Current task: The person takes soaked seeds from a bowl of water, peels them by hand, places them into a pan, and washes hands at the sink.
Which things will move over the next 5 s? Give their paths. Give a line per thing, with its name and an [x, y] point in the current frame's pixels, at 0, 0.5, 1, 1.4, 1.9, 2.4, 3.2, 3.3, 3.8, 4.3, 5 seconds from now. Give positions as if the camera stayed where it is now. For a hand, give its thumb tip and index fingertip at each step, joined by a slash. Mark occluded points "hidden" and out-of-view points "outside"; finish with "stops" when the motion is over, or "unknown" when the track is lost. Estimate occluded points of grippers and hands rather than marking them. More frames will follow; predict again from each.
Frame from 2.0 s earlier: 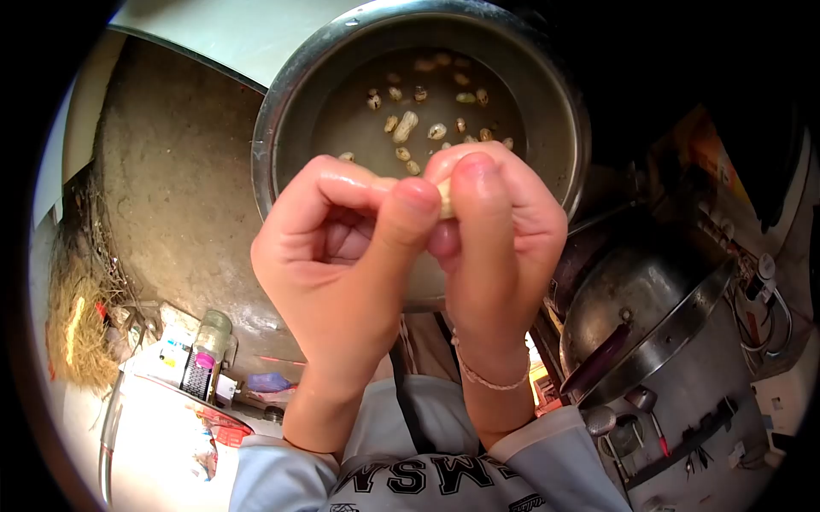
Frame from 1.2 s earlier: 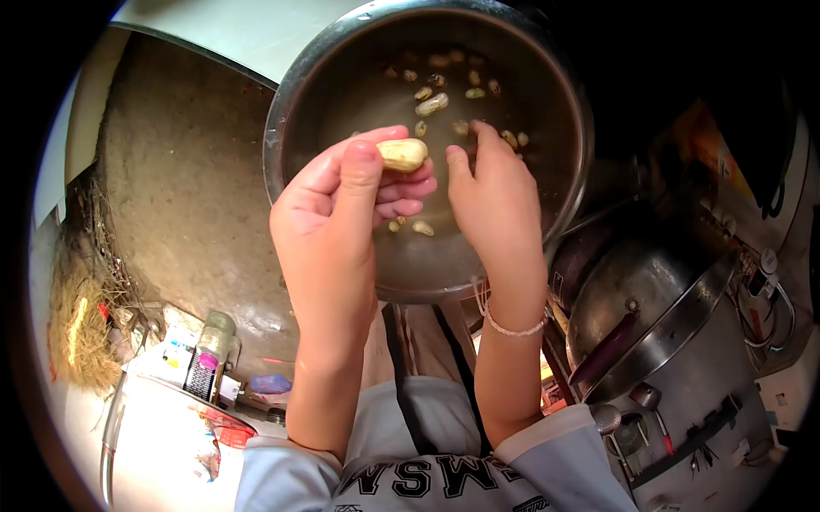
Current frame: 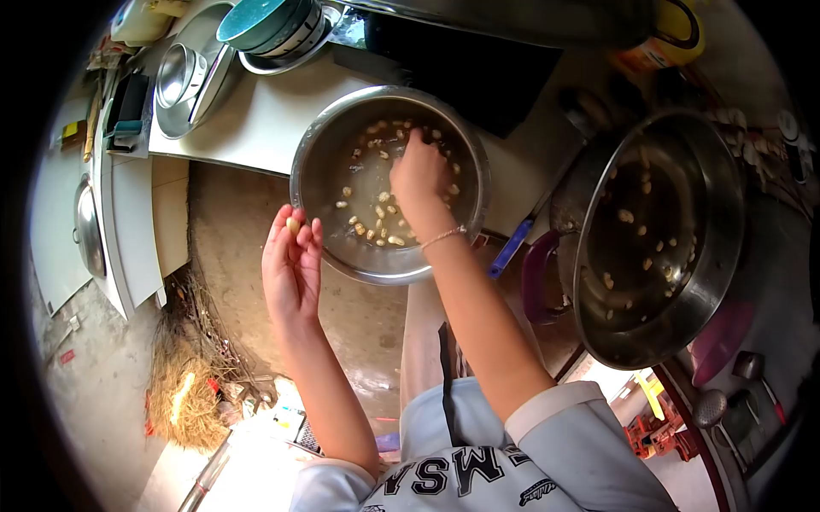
pale peanut pod: [292, 225] [273, 241] [249, 262] [226, 284] [241, 291] [239, 291] [230, 319] [232, 328] [222, 336] [231, 341] [234, 326]
long tan peanut pod: hidden hidden [256, 226] [261, 259] [274, 266] [276, 275] [260, 299] [261, 315] stops
left hand: [278, 224]/[288, 210] [218, 257]/[247, 274] [185, 249]/[211, 211] [259, 258]/[262, 244] [268, 267]/[274, 249] [253, 272]/[277, 250] [239, 306]/[255, 284] [240, 307]/[254, 289] [229, 311]/[241, 308] [254, 347]/[250, 285] [249, 336]/[255, 283]
right hand: [412, 157]/[416, 145] [361, 145]/[343, 177] [260, 231]/[249, 262] [256, 238]/[265, 284] [265, 267]/[269, 300] [287, 263]/[276, 289] [260, 307]/[283, 322] [250, 303]/[269, 324] [244, 323]/[273, 342] [265, 326]/[276, 335] [264, 322]/[279, 334]

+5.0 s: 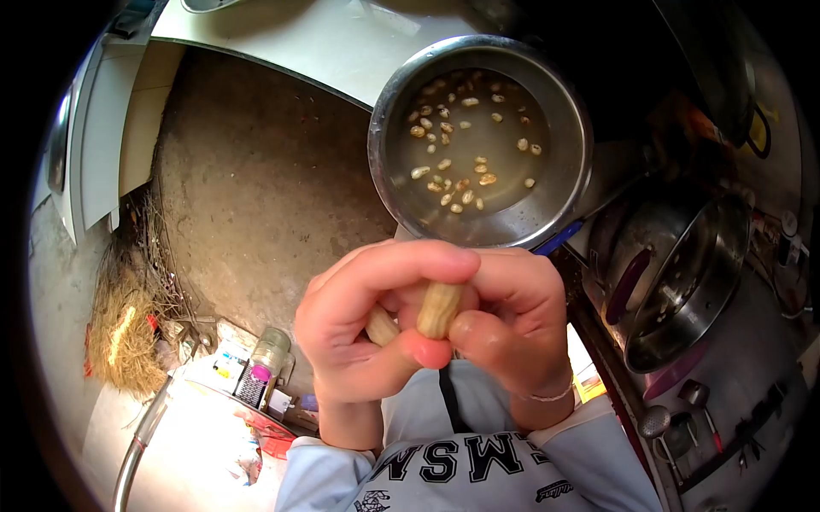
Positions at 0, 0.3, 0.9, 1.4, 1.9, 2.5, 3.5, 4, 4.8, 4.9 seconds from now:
pale peanut pod: [381, 326] [371, 307] [404, 318] [436, 303] [464, 289] hidden hidden hidden hidden hidden
long tan peanut pod: [438, 308] [434, 280] [459, 285] [461, 273] [476, 224] hidden hidden hidden hidden hidden
left hand: [454, 353]/[431, 247] [422, 297]/[394, 229] [460, 300]/[442, 273] [438, 262]/[467, 210] [446, 216]/[489, 185] [479, 114]/[472, 119] [274, 293]/[273, 312] [244, 263]/[254, 275] [627, 301]/[622, 263] [498, 216]/[501, 194]
right hand: [443, 318]/[459, 337] [441, 280]/[447, 304] [478, 255]/[470, 311] [545, 206]/[508, 268] [541, 171]/[499, 166] [510, 149]/[510, 153] [492, 174]/[484, 174] [500, 176]/[492, 178] [519, 172]/[530, 148] [524, 163]/[546, 130]

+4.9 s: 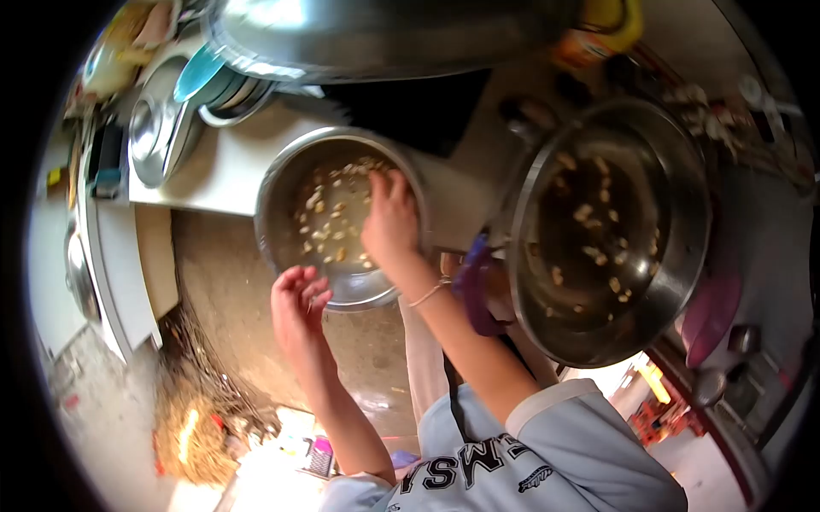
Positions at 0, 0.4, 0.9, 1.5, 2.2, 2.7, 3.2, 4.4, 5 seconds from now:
pale narrow-waisted peanut pod: hidden hidden [289, 205] [283, 230] [271, 245] [274, 250] [277, 259] [258, 261] [254, 265]
left hand: [283, 289]/[303, 268] [299, 206]/[296, 195] [281, 201]/[291, 184] [278, 233]/[289, 229] [286, 253]/[275, 242] [289, 257]/[277, 244] [295, 271]/[276, 254] [264, 264]/[253, 250] [249, 268]/[261, 262]
right hand: [375, 215]/[377, 180] [332, 196]/[334, 167] [317, 185]/[309, 179] [280, 232]/[283, 220] [268, 221]/[272, 233] [273, 232]/[275, 238] [270, 251]/[273, 246] [261, 256]/[259, 240] [260, 241]/[259, 251]

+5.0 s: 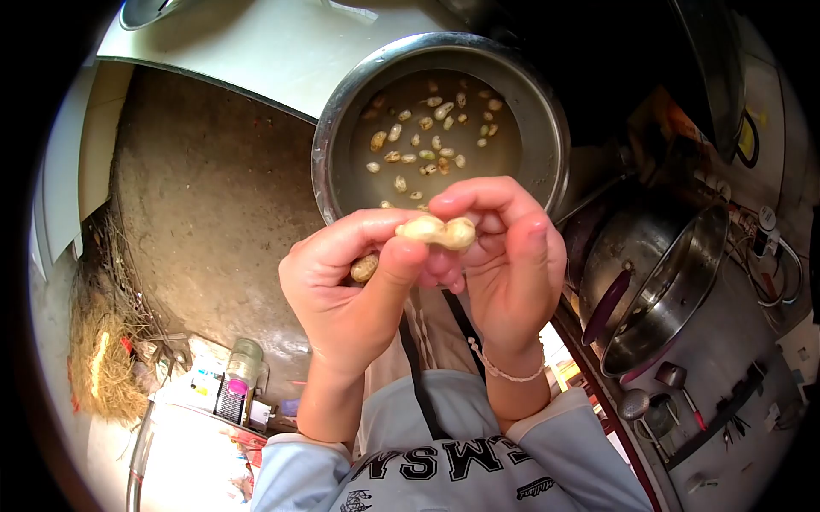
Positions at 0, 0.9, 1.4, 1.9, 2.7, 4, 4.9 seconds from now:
pale narrow-waisted peanut pod: [436, 232] [443, 209] [436, 211] [447, 212] hidden hidden hidden
small brown speckled peanut: [365, 268] hidden hidden hidden [407, 200] [618, 370] [669, 367]
small yellowish peanut: hidden hidden hidden hidden [467, 176] [612, 308] hidden
left hand: [414, 233]/[430, 223] [417, 197]/[440, 193] [403, 195]/[442, 193] [422, 195]/[448, 201] [404, 157]/[428, 171] [634, 382]/[618, 263] [642, 366]/[709, 308]
right hand: [548, 215]/[442, 201] [457, 214]/[454, 199] [470, 202]/[453, 202] [469, 199]/[461, 199] [490, 179]/[497, 166] [624, 291]/[617, 296] [656, 360]/[661, 345]

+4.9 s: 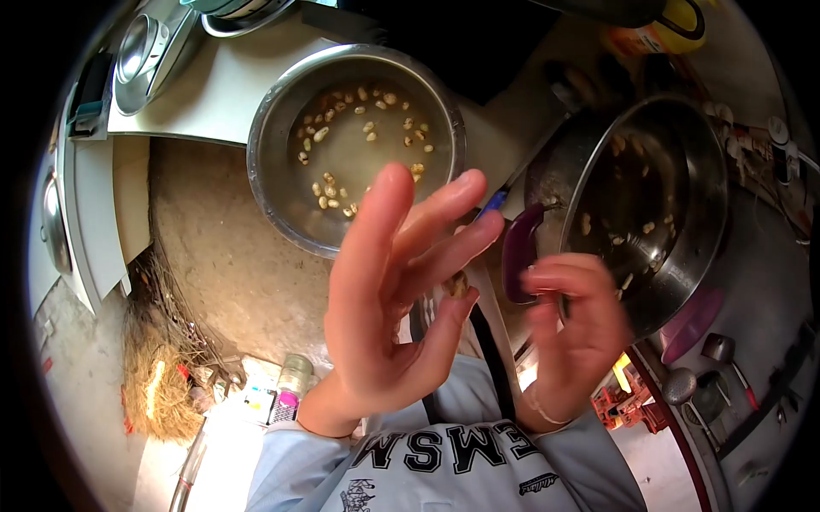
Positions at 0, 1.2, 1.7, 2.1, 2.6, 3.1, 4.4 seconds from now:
small brown speckled peanut: [456, 283] [653, 423] hidden hidden hidden hidden hidden
left hand: [473, 296]/[363, 159] outside/[585, 454] [355, 260]/[364, 238] [335, 142]/[302, 122] [359, 108]/[327, 100] [378, 120]/[393, 125] [237, 203]/[256, 260]
right hand: [542, 298]/[549, 275] [657, 430]/[636, 425] [738, 297]/[737, 286] [684, 364]/[682, 359] [376, 226]/[363, 222] [427, 163]/[416, 157] [289, 202]/[279, 222]

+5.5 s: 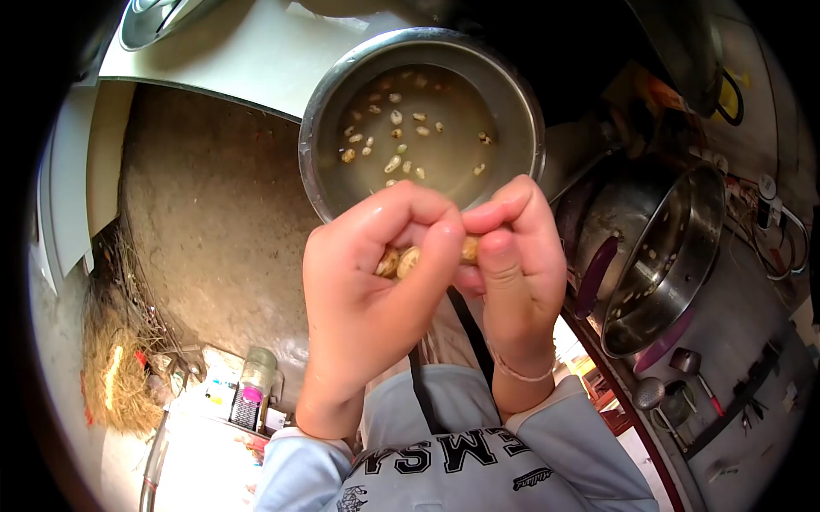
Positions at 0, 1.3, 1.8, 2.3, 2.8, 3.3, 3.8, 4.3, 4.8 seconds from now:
handful of small peanuts: [398, 262] hidden hidden [344, 288] [342, 269] [346, 259] [355, 287] [380, 321] [342, 314]
golden brown peanut pod: [470, 250] hidden [482, 291] [495, 287] [497, 279] [465, 256] [459, 246] [457, 253] [454, 262]
round pale peanut pod: hidden hidden hidden [366, 300] [398, 248] [425, 235] [419, 252] [433, 283] [400, 279]
left hand: [451, 229]/[456, 234] [457, 289]/[473, 258] [464, 298]/[467, 274] [280, 231]/[342, 230] [307, 216]/[336, 223] [312, 193]/[356, 204] [405, 254]/[423, 228] [423, 292]/[423, 250] [384, 291]/[403, 242]
right hand: [500, 225]/[474, 221] [493, 267]/[445, 278] [562, 265]/[439, 282] [526, 250]/[476, 279] [457, 254]/[472, 211] [415, 241]/[421, 208] [432, 257]/[447, 205] [434, 238]/[447, 232] [442, 271]/[431, 229]

